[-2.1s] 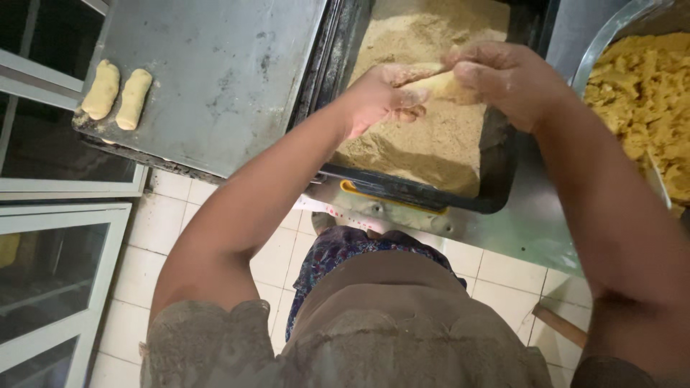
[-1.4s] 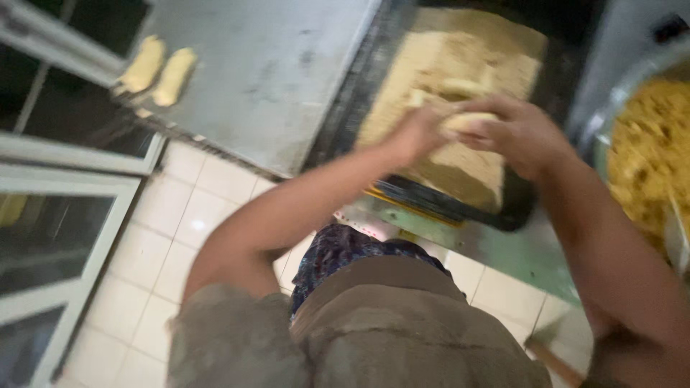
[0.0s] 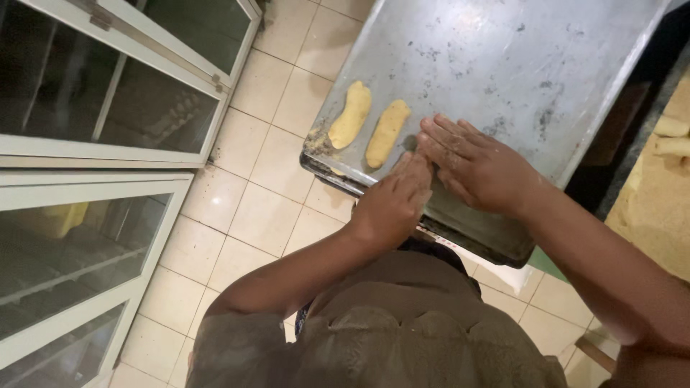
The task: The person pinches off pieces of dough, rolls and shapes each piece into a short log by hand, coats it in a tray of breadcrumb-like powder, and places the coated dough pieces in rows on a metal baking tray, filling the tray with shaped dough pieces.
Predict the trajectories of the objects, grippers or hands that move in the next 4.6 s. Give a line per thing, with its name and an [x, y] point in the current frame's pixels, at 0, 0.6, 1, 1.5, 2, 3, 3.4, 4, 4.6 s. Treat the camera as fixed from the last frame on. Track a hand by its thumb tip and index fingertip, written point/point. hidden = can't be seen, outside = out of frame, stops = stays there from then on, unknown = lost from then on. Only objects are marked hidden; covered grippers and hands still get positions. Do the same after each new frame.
short dough log: hidden [427, 137] [424, 152] stops
short dough log: hidden hidden [601, 164] [609, 222] [665, 219] outside [483, 178] [459, 179] [458, 174]
left hand: [419, 196]/[425, 169] [418, 199]/[413, 167] [564, 184]/[578, 164] [569, 210]/[562, 201] [614, 225]/[610, 215] [606, 187]/[632, 161] [422, 174]/[452, 155] [436, 222]/[446, 205] [435, 218]/[452, 198]
right hand: [446, 174]/[424, 139] [431, 168]/[415, 133] [573, 174]/[592, 175] [604, 240]/[588, 206] [648, 229]/[621, 205] [673, 188]/[676, 162] [486, 176]/[469, 151] [495, 179]/[445, 155] [478, 174]/[446, 160]

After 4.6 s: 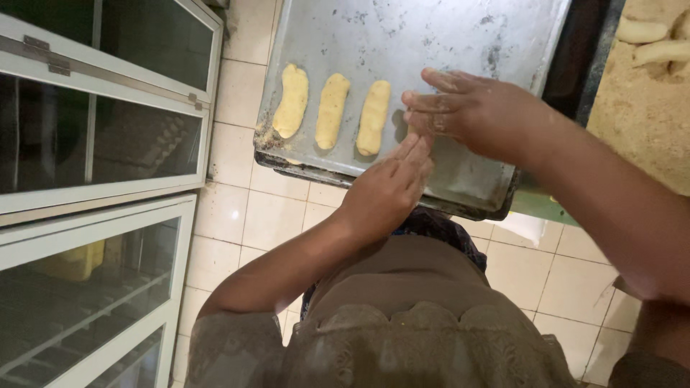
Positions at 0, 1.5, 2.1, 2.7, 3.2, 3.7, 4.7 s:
short dough log: hidden [580, 127] [657, 93] outside [480, 143] [474, 155] [461, 139]
left hand: [412, 182]/[424, 156] [554, 141]/[556, 136] [649, 119]/[631, 98] [610, 138]/[612, 119] [444, 154]/[469, 132] [460, 194]/[471, 175] [465, 221]/[463, 178]
right hand: [450, 126]/[413, 118] [602, 150]/[582, 122] [682, 88]/[652, 83] outside/[677, 69] [486, 140]/[469, 126] [500, 150]/[463, 122] [492, 149]/[488, 84]

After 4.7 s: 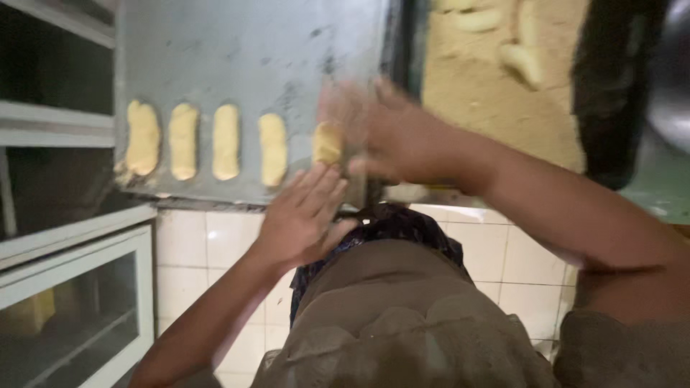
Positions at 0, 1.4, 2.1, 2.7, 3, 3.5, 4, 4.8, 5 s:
short dough log: [523, 63] [476, 129] [512, 88] [533, 21] [200, 31] [164, 34] [180, 54] [131, 32] [131, 32]
short dough log: hidden hidden hidden hidden hidden hidden hidden [470, 70] [456, 129]
left hand: [352, 222]/[342, 181] [460, 136]/[444, 137] [480, 111]/[487, 91] [470, 86]/[475, 45] [175, 53]/[173, 21] [186, 93]/[200, 70] [181, 94]/[199, 69] [437, 76]/[441, 73] [436, 130]/[445, 121]
right hand: [357, 151]/[336, 91] [481, 150]/[478, 137] [532, 77]/[509, 64] [511, 28]/[501, 16] [226, 10]/[219, 5] [209, 37]/[181, 26] [239, 56]/[198, 29] [483, 94]/[480, 84] [469, 135]/[459, 123]

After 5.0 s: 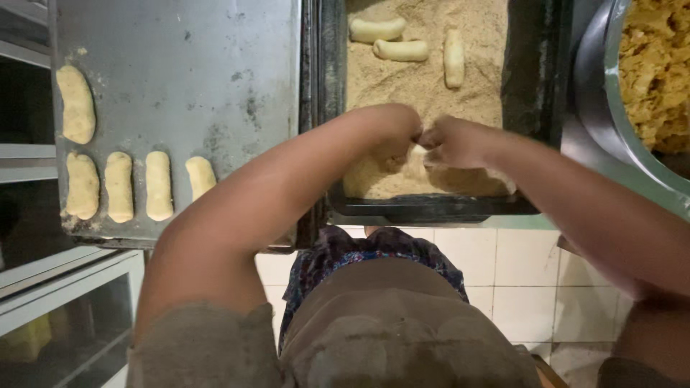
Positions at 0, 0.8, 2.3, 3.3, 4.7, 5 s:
short dough log: [417, 151] [428, 131] [147, 97] [119, 91] stops
short dough log: hidden hidden hidden hidden [430, 131] [433, 149]
left hand: [397, 154]/[406, 143] [407, 158]/[407, 153] [168, 144]/[178, 119] [170, 159]/[172, 118] [401, 144]/[408, 133] [412, 150]/[411, 141]
right hand: [430, 156]/[421, 144] [436, 135]/[433, 135] [182, 92]/[171, 87] [179, 106]/[158, 74] [428, 161]/[425, 135] [435, 157]/[436, 138]

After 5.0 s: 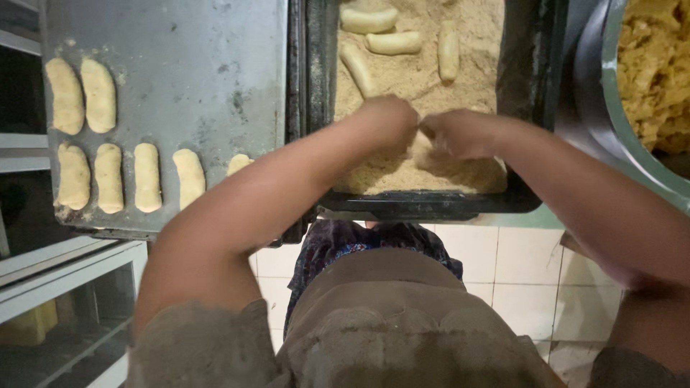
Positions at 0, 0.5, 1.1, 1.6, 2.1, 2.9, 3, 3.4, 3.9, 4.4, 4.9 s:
short dough log: [422, 145] [453, 83] [308, 43] [162, 86] [166, 101] [164, 99] [164, 92] [175, 91] [160, 89] [165, 92] [176, 102]
left hand: [400, 147]/[399, 138] [417, 144]/[417, 114] [255, 101]/[259, 72] [180, 139]/[177, 111] [190, 143]/[195, 113] [146, 116]/[133, 87] [169, 122]/[156, 91] [183, 127]/[173, 102] [178, 133]/[184, 114] [208, 140]/[196, 125] [209, 152]/[200, 118]
right hand: [423, 154]/[426, 134] [463, 77]/[459, 58] [328, 13]/[332, 3] [181, 80]/[180, 76] [215, 114]/[182, 84] [219, 92]/[198, 80] [207, 86]/[187, 75] [202, 64]/[187, 40] [196, 84]/[192, 66] [208, 73]/[177, 69] [223, 113]/[188, 90]

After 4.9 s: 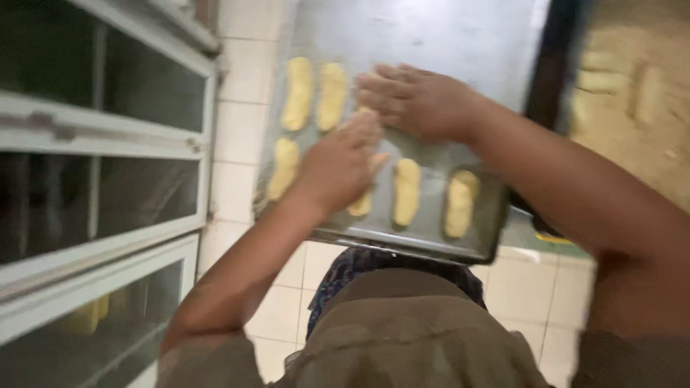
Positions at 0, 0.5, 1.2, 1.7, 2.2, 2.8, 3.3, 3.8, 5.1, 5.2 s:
short dough log: [591, 103] [591, 103] [602, 189] [650, 163] [678, 169] outside [407, 119] [408, 141] hidden hidden
left hand: [386, 160]/[377, 126] [533, 136]/[561, 117] [555, 195]/[557, 184] [581, 192]/[597, 176] [619, 192]/[640, 172] [592, 180]/[609, 162] [374, 136]/[404, 117] [424, 174]/[420, 139] [465, 139]/[479, 99] [505, 138]/[525, 98]
right hand: [389, 123]/[361, 97] [560, 116]/[569, 90] [595, 208]/[579, 191] [652, 150]/[623, 154] [677, 132]/[636, 117] [683, 103]/[675, 83] [408, 104]/[404, 98] [441, 128]/[402, 102] unknown

